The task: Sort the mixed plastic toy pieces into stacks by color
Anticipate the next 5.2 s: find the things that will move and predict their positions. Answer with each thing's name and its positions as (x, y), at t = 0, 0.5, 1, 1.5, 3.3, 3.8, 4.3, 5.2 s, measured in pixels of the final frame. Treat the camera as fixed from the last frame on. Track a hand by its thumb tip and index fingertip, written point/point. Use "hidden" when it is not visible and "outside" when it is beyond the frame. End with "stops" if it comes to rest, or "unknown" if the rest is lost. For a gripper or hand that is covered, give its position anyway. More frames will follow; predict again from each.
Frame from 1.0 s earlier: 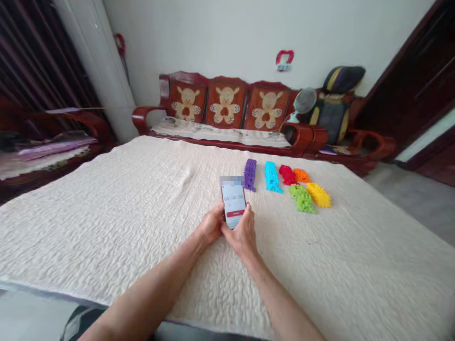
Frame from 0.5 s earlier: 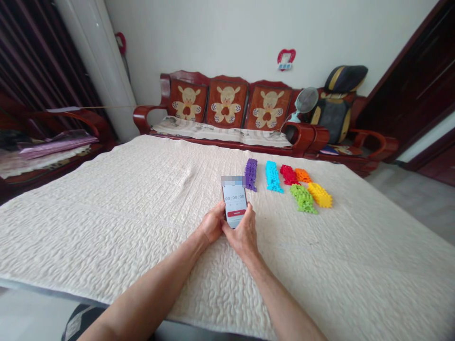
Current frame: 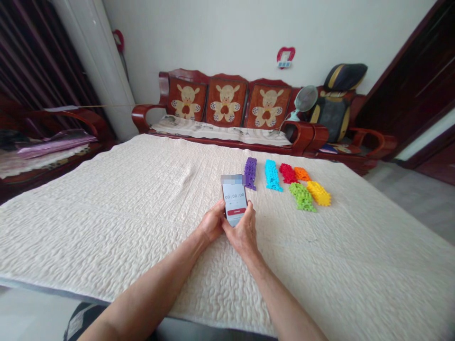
smartphone: (235, 200) (264, 209) (430, 301) outside hidden hidden hidden hidden
left hand: (227, 200)/(235, 199) (257, 215)/(264, 210) (314, 256)/(310, 243) (279, 252)/(275, 243) (271, 248)/(266, 239) (264, 231)/(259, 222) (241, 187)/(240, 177) (257, 165)/(257, 164)
right hand: (224, 217)/(248, 200) (251, 228)/(281, 211) (392, 315)/outside outside unknown

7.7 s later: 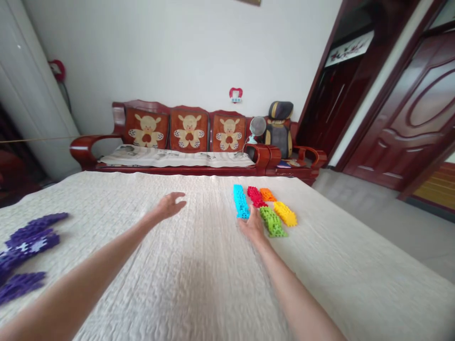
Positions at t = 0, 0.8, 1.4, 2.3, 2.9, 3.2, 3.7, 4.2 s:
stack of light blue toy pieces: (241, 202) (241, 204) (239, 208) (37, 246) outside stops
left hand: (184, 202)/(184, 196) (244, 189)/(242, 186) (242, 201)/(242, 194) (71, 217)/(72, 206) unknown
right hand: (242, 218)/(248, 205) (243, 219)/(249, 207) (239, 222)/(245, 205) (44, 263)/(68, 235) (221, 230)/(217, 221) (267, 229)/(275, 214) (270, 233)/(279, 216) (268, 231)/(280, 214)

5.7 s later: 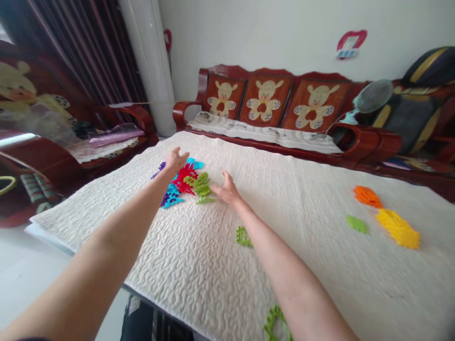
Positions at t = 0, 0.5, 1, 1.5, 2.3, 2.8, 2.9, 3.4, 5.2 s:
stack of green toy pieces: (201, 186) (186, 186) stops
stack of yellow toy pieces: (398, 228) (398, 228) (398, 228) (398, 228) (398, 228) (398, 228) (398, 228) (390, 225) (212, 178)
green lattice toy piece: (244, 237) (244, 237) (251, 249) (225, 183) stops
small green toy piece: (358, 224) (358, 224) (358, 224) (358, 224) (241, 181) hidden hidden hidden hidden
left hand: (188, 152)/(181, 148) (278, 294)/(282, 260) (258, 263)/(263, 248) (228, 194)/(231, 186) (211, 190)/(211, 183) (223, 196)/(224, 190) (224, 196)/(224, 191) (224, 199)/(224, 196) (220, 194)/(222, 188)
right hand: (213, 187)/(221, 173) (291, 232)/(287, 225) (290, 238)/(284, 230) (285, 217)/(283, 204) (237, 183)/(237, 179) (300, 199)/(300, 190) (332, 206)/(340, 196) (376, 216)/(395, 209) (365, 200)/(385, 196)

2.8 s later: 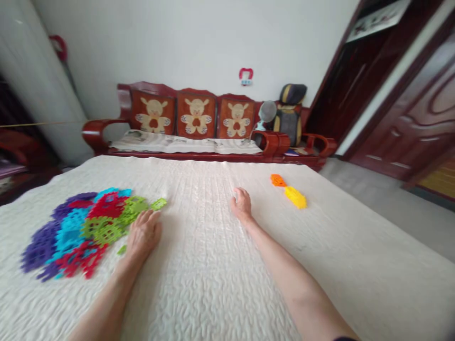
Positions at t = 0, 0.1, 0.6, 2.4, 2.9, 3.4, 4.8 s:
stack of yellow toy pieces: (295, 197) (295, 197) (295, 197) (145, 204) stops
stack of orange toy pieces: (278, 180) (278, 180) (278, 180) (282, 180) (276, 177) (274, 181) (117, 218)
right hand: (236, 198)/(234, 190) (259, 196)/(262, 186) (286, 193)/(294, 185) (278, 184)/(287, 178) (271, 180)/(275, 176) (270, 183)/(273, 179) (194, 203)/(195, 200)

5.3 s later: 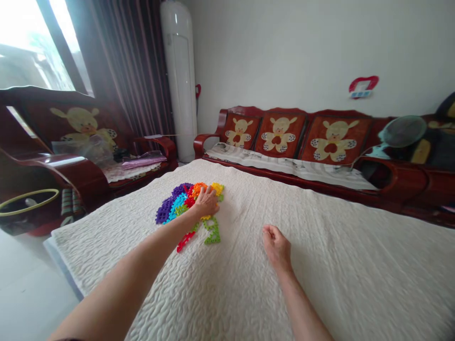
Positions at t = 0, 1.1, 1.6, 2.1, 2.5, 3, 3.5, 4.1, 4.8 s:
pile of multicolored toy pieces: (192, 208) (184, 205) (184, 208) (189, 210) (192, 214) (198, 211) (189, 216) (208, 220) (289, 255)
left hand: (220, 206)/(217, 203) (204, 224)/(205, 221) (185, 182)/(185, 180) (197, 185)/(197, 185) (208, 184)/(208, 183) (207, 181)/(205, 182) (158, 195)/(159, 198) (206, 202)/(208, 202) (283, 212)/(287, 215)
right hand: (266, 230)/(263, 228) (265, 230)/(262, 228) (263, 231)/(262, 229) (263, 231)/(261, 230) (264, 231)/(261, 230) (264, 231)/(261, 229) (218, 205)/(229, 196) (224, 211)/(228, 203) (322, 240)/(327, 232)

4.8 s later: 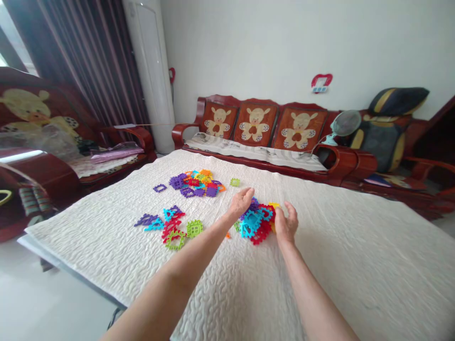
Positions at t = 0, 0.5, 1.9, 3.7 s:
left hand: (252, 190)/(255, 192) (151, 207)/(154, 213) (202, 170)/(199, 167) (192, 177)/(187, 174)
right hand: (278, 207)/(282, 202) (177, 260)/(182, 231) (246, 226)/(249, 214) (256, 223)/(258, 211)

